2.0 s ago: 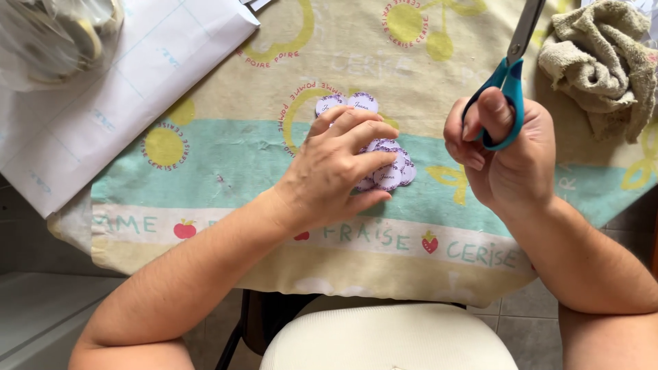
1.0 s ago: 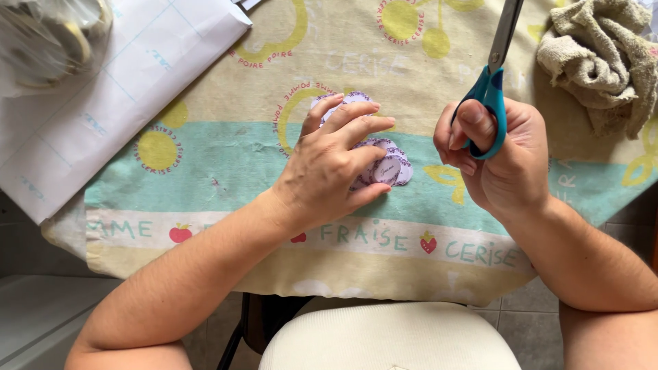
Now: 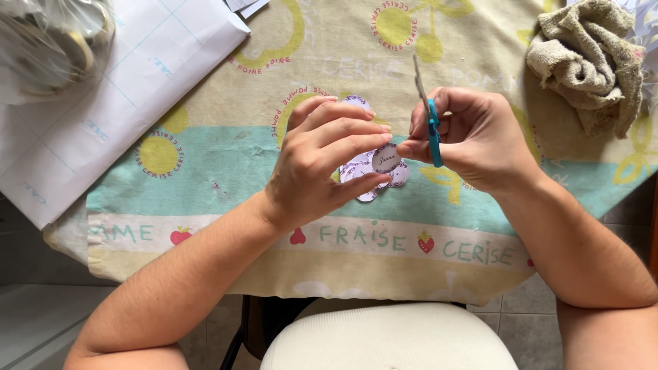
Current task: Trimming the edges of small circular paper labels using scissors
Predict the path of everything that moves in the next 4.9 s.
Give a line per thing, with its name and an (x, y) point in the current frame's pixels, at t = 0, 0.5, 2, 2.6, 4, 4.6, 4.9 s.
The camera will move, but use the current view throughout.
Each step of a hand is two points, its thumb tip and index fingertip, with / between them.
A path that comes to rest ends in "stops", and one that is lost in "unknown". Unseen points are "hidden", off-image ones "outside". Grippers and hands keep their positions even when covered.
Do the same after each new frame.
blue-handled scissors: (429, 111) (464, 82) (407, 121) (409, 121) (435, 118) (462, 197) (461, 201)
round purple-edged paper label: (387, 158) (381, 153) (383, 161) (364, 132) (382, 138) (437, 169) (440, 177)
left hand: (392, 170)/(384, 146) (385, 160)/(382, 140) (391, 184)/(388, 136) (372, 151)/(367, 112) (380, 147)/(377, 144) (434, 163)/(431, 179) (439, 170)/(437, 187)
right hand: (402, 155)/(429, 135) (422, 128)/(434, 112) (399, 159)/(418, 133) (388, 159)/(417, 145) (383, 152)/(406, 137) (466, 240)/(435, 239) (467, 246)/(442, 240)

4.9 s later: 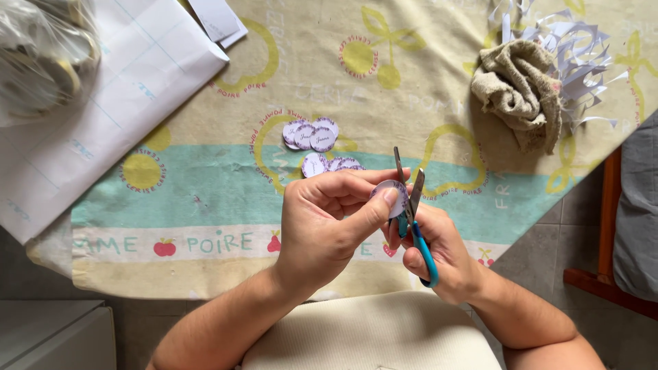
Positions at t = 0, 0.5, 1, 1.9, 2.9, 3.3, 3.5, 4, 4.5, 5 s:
blue-handled scissors: (410, 216) (412, 220) (415, 225) (421, 234) (371, 107) (366, 87) (384, 146) (402, 172) (405, 188) (439, 126)
round purple-edged paper label: (390, 198) (391, 206) (393, 211) (396, 221) (322, 141) (316, 138) stops
round purple-edged paper label: (315, 165) (315, 165) (315, 165) (315, 165) (315, 167) (316, 167) (332, 187) (371, 207) (379, 224) (360, 216)
left hand: (390, 192)/(389, 206) (393, 201)/(392, 214) (395, 206)/(395, 221) (398, 218)/(392, 229) (323, 161)/(317, 147) (308, 169)/(309, 175) (327, 207)/(339, 196) (373, 231)/(380, 233) (392, 235)/(361, 208) (381, 225)/(315, 196)
right hand: (411, 253)/(398, 248) (409, 259)/(399, 252) (414, 265)/(402, 256) (424, 279)/(402, 261) (337, 144)/(344, 141) (358, 120)/(365, 121) (378, 174)/(381, 181) (384, 209)/(396, 214) (389, 217)/(405, 218) (418, 167)/(413, 174)

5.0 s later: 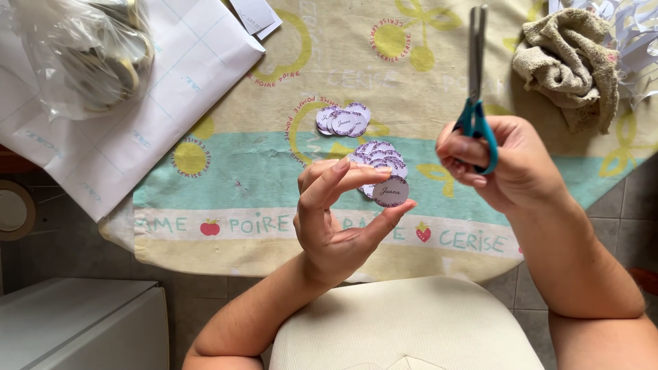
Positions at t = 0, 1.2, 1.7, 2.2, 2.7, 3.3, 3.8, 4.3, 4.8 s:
blue-handled scissors: (474, 103) (404, 124) (401, 135) (430, 152) (423, 189) (428, 210) (429, 213) (431, 218) (443, 225)
round purple-edged paper label: (391, 191) (349, 115) stops
round purple-edged paper label: hidden (357, 166) (362, 165) (397, 181) (396, 191) (410, 195) (409, 197) (410, 203) (419, 207)
left hand: (412, 202)/(346, 169) (354, 169)/(348, 151) (360, 173)/(357, 162) (371, 181)/(377, 178) (401, 185)/(402, 186) (410, 193)/(411, 200) (409, 196)/(410, 208) (411, 201)/(411, 207) (420, 204)/(421, 217)
right hand: (450, 145)/(446, 154) (393, 152)/(400, 151) (391, 160)/(397, 163) (411, 181)/(421, 184) (391, 219)/(401, 221) (423, 247)/(414, 235) (423, 251)/(417, 240) (425, 256)/(430, 257) (435, 263)/(425, 248)

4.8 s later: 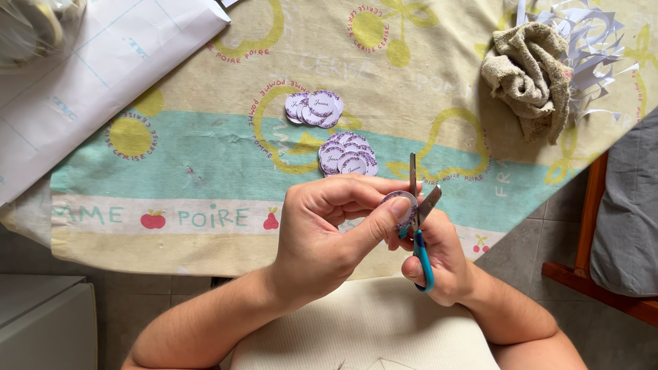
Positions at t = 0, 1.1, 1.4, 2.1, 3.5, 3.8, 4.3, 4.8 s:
blue-handled scissors: (417, 226) (494, 178) (499, 177) (459, 184) (421, 203) (426, 207) stops
round purple-edged paper label: (400, 208) (412, 200) (449, 187) (422, 201) (412, 185) (415, 188) stops
left hand: (402, 204)/(401, 217) (415, 200)/(414, 205) (413, 160)/(441, 154) (425, 202)/(418, 212) (413, 185)/(413, 194) (412, 187)/(409, 207) stops
right hand: (411, 266)/(396, 248) (458, 204)/(453, 215) (458, 193)/(456, 205) (426, 208)/(430, 207) (410, 237)/(399, 232) (418, 244)/(403, 239) stops

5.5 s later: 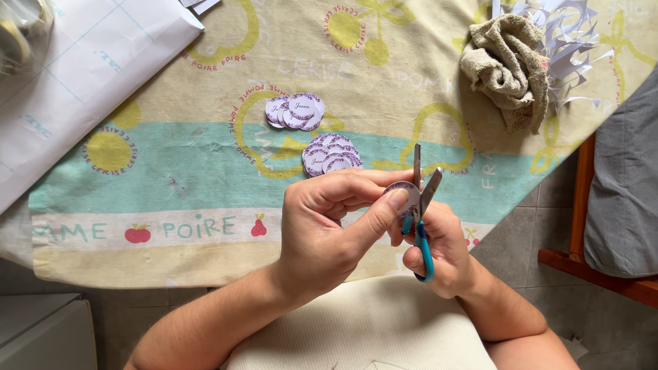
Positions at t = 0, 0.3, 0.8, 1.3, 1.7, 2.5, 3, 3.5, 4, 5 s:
blue-handled scissors: (418, 216) (419, 218) (421, 219) (428, 220) (427, 221) (426, 221) (428, 222) (463, 186) (464, 138) (394, 141)
round purple-edged paper label: (402, 198) (402, 200) (404, 201) (411, 204) (410, 206) (411, 204) (411, 205) (403, 189) (394, 161) (365, 173)
left hand: (400, 197)/(394, 224) (403, 199)/(396, 222) (400, 202)/(399, 210) (406, 204)/(407, 211) (410, 206)/(413, 214) (409, 203)/(412, 212) (410, 206)/(413, 211) (406, 193)/(404, 195) (391, 179)/(393, 180) (379, 184)/(361, 163)
right hand: (413, 255)/(401, 243) (410, 256)/(401, 242) (414, 257)/(403, 243) (424, 263)/(409, 243) (422, 261)/(408, 240) (421, 261)/(413, 244) (425, 263)/(412, 241) (461, 222)/(444, 230) (414, 167)/(414, 184) (380, 183)/(386, 180)

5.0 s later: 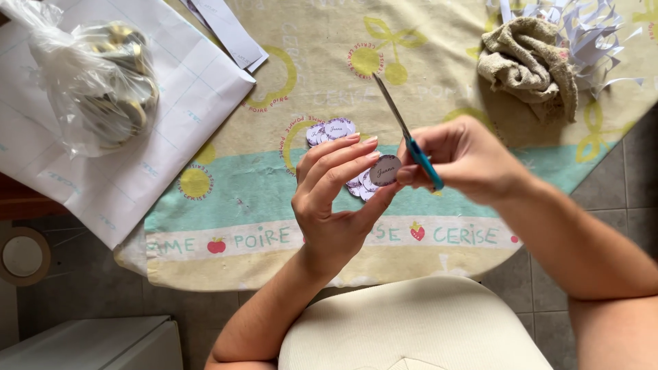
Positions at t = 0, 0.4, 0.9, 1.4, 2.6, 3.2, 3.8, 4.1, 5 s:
blue-handled scissors: (410, 142) (422, 127) (446, 159) (430, 189) (435, 195) (433, 194) (433, 197) (435, 199) (442, 209)
round purple-edged paper label: (386, 171) (398, 169) (391, 167) (409, 171) (407, 177) (411, 178) (408, 179) (408, 179) (412, 188)
left hand: (396, 176)/(376, 160) (396, 180)/(374, 170) (393, 174)/(395, 166) (408, 177)/(411, 195) (408, 183)/(408, 198) (410, 183)/(412, 199) (408, 184)/(409, 198) (407, 184)/(409, 206) (411, 195)/(411, 206)
right hand: (403, 179)/(408, 176) (402, 165)/(416, 164) (448, 192)/(431, 196) (424, 222)/(423, 219) (427, 232)/(431, 225) (425, 226)/(420, 219) (425, 229)/(418, 222) (427, 231)/(428, 228) (436, 242)/(445, 242)

